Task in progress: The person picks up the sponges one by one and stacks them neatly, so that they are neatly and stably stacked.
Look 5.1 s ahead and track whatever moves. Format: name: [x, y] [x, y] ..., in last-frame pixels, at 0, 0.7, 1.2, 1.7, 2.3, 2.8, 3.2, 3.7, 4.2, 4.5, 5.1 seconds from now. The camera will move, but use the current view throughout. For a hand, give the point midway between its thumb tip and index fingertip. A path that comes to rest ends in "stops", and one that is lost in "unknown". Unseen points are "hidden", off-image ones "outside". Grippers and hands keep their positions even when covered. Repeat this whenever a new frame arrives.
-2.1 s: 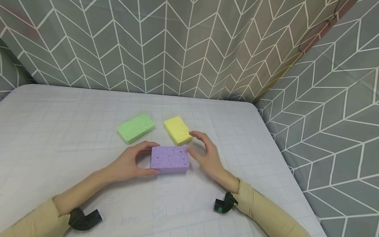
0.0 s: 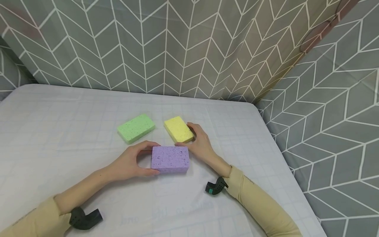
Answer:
right hand: [180, 135] [182, 133] [184, 133] [183, 133] [184, 132] [186, 130] [186, 129] [186, 130] [185, 130] stops

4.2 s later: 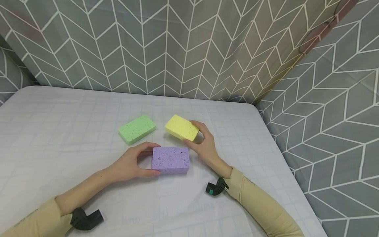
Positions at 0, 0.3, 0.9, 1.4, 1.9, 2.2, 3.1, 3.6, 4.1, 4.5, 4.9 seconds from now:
yellow sponge: [182, 128] [181, 129] [179, 131] [177, 134] [177, 138] [176, 142] [173, 149] [173, 151] [172, 153] stops
right hand: [186, 131] [185, 131] [184, 133] [183, 136] [182, 139] [181, 142] [179, 149] [178, 151] stops

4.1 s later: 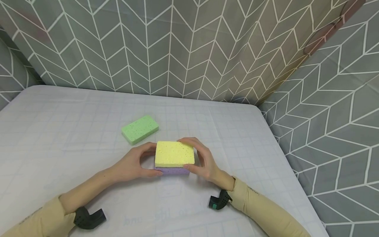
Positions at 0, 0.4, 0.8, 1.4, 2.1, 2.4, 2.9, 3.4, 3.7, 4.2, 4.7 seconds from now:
left hand: [161, 162] [161, 162] [161, 162] [160, 161] [161, 161] [161, 161] [161, 161] [160, 161] [160, 160] [153, 152] [143, 138]

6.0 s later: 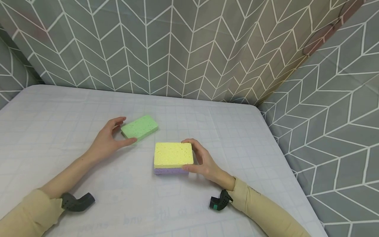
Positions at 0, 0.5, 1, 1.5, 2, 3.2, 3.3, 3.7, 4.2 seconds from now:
green sponge: [140, 128] [140, 128] [140, 128] [140, 128] [140, 128] [144, 130] [145, 130] [148, 132] [151, 134]
left hand: [126, 129] [129, 132] [128, 133] [128, 133] [129, 132] [132, 133] [132, 133] [135, 135] [138, 137]

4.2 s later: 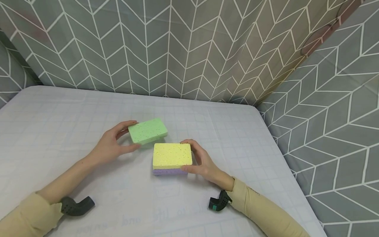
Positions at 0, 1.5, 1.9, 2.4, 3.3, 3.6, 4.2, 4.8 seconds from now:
yellow sponge: [172, 156] [169, 152] [170, 152] [170, 155] [170, 161] stops
green sponge: [148, 132] [156, 129] [159, 133] [163, 139] [167, 144] [168, 145] [170, 148] [170, 149]
left hand: [136, 135] [140, 131] [142, 135] [147, 140] [151, 144] [152, 145] [154, 148] [155, 149]

